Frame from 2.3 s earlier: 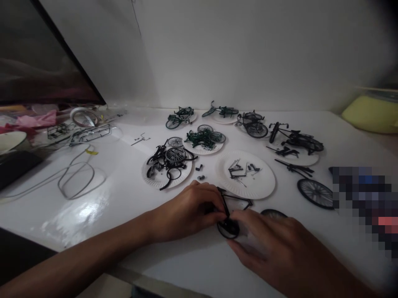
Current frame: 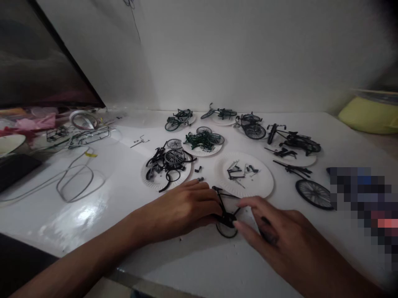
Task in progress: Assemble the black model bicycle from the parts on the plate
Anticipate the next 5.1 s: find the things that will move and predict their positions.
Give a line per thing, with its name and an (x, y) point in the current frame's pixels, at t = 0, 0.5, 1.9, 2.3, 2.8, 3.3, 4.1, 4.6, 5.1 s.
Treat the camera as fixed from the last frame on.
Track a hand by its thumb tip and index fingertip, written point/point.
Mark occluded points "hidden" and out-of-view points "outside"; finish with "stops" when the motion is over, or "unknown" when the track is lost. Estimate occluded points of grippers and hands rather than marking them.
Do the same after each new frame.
small black-handled screwdriver: (264, 232) hidden (239, 215) (237, 213) hidden hidden hidden hidden hidden
right hand: (238, 221)/(236, 205) (278, 210)/(257, 204) (229, 213)/(219, 195) (227, 209)/(218, 186) (227, 202)/(211, 184) (229, 211)/(212, 192) (232, 212)/(219, 192) (231, 215)/(214, 196) (223, 215)/(225, 220)

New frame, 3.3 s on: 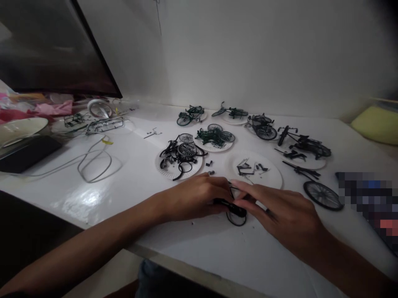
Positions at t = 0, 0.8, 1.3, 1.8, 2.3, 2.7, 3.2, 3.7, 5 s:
left hand: (229, 210)/(237, 207) (228, 208)/(235, 207) (233, 209)/(232, 205) (233, 211)/(230, 208) (232, 210)/(230, 207) (231, 210)/(232, 207) (232, 210)/(230, 207) (235, 209)/(240, 199) (217, 172)/(220, 175)
right hand: (242, 200)/(230, 181) (245, 201)/(236, 182) (245, 204)/(231, 184) (238, 203)/(240, 207) (235, 202)/(237, 208) (244, 201)/(233, 178) (235, 199)/(237, 205) (277, 172)/(276, 170) (287, 174)/(277, 175)

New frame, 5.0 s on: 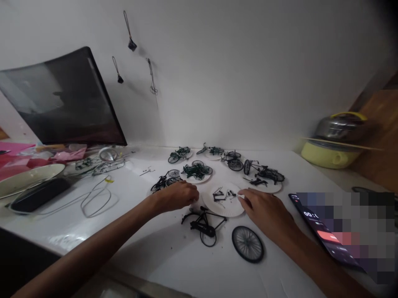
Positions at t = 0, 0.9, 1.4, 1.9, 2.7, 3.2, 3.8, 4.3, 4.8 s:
black U-shaped kickstand: (219, 198) (227, 199) (238, 194) (228, 207) stops
tiny black pedal crank: (231, 193) (231, 193) (231, 193) (231, 193) (231, 193) (231, 193) (231, 193) (232, 193) (221, 205)
left hand: (194, 199)/(196, 202) (197, 195)/(199, 197) (194, 196)/(197, 196) (193, 190)/(194, 190) (195, 199)/(199, 199) (195, 200)/(199, 199) (193, 198)/(200, 197) (196, 197)/(200, 193) (213, 208)/(223, 205)
right hand: (242, 197)/(239, 199) (231, 200)/(225, 196) (240, 195)/(233, 189) (232, 206)/(225, 201) (252, 187)/(248, 185) (244, 192)/(240, 190) (243, 192)/(240, 188) (234, 195)/(231, 191) (218, 211)/(222, 207)

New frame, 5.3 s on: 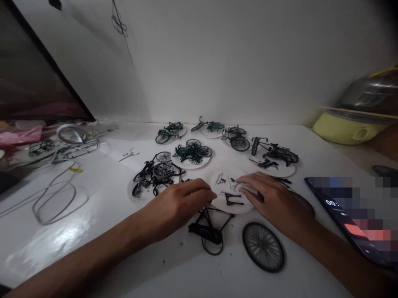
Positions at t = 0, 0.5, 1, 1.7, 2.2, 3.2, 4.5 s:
black model bicycle frame: (209, 227) (209, 227) (209, 227) (209, 227) (208, 228) (215, 229) (212, 235)
left hand: (208, 202)/(218, 197) (197, 194)/(211, 193) (199, 191)/(210, 190) (198, 189)/(208, 189) (212, 213)/(217, 208) (213, 238)/(218, 240) (213, 238)/(214, 238)
right hand: (244, 187)/(237, 183) (245, 186)/(242, 188) (230, 182)/(225, 183) (226, 182)/(224, 188) (225, 181)/(223, 183) (227, 183)/(224, 185) (226, 236)/(230, 247)

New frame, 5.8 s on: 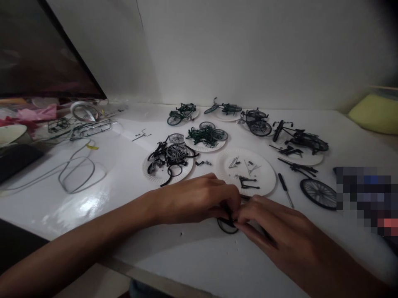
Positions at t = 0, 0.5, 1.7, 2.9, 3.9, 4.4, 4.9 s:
small black-handled screwdriver: (285, 188) (285, 188) (256, 205) (252, 210) (255, 215) (259, 212) (255, 213)
left hand: (232, 220)/(236, 211) (231, 222)/(242, 219) (228, 219)/(234, 227) (229, 218)/(230, 224) (227, 216)/(230, 219) (223, 213)/(225, 215) (224, 215)/(225, 216)
right hand: (245, 219)/(243, 233) (285, 171)/(291, 171) (256, 207)/(245, 204) (247, 210)/(237, 196) (249, 218)/(233, 211) (258, 217)/(240, 205) (247, 217)/(242, 210)

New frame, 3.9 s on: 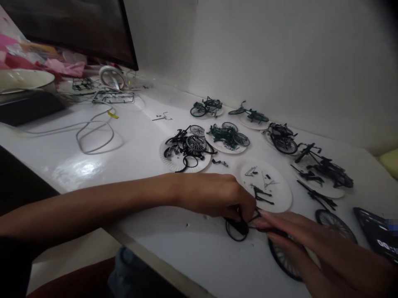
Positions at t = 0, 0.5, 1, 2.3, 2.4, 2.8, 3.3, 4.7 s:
right hand: (269, 232)/(254, 220) (275, 234)/(259, 216) (266, 230)/(262, 222) (257, 224)/(252, 220) (255, 223)/(256, 226) (261, 223)/(250, 203) (266, 220)/(255, 204) (256, 220)/(263, 227)

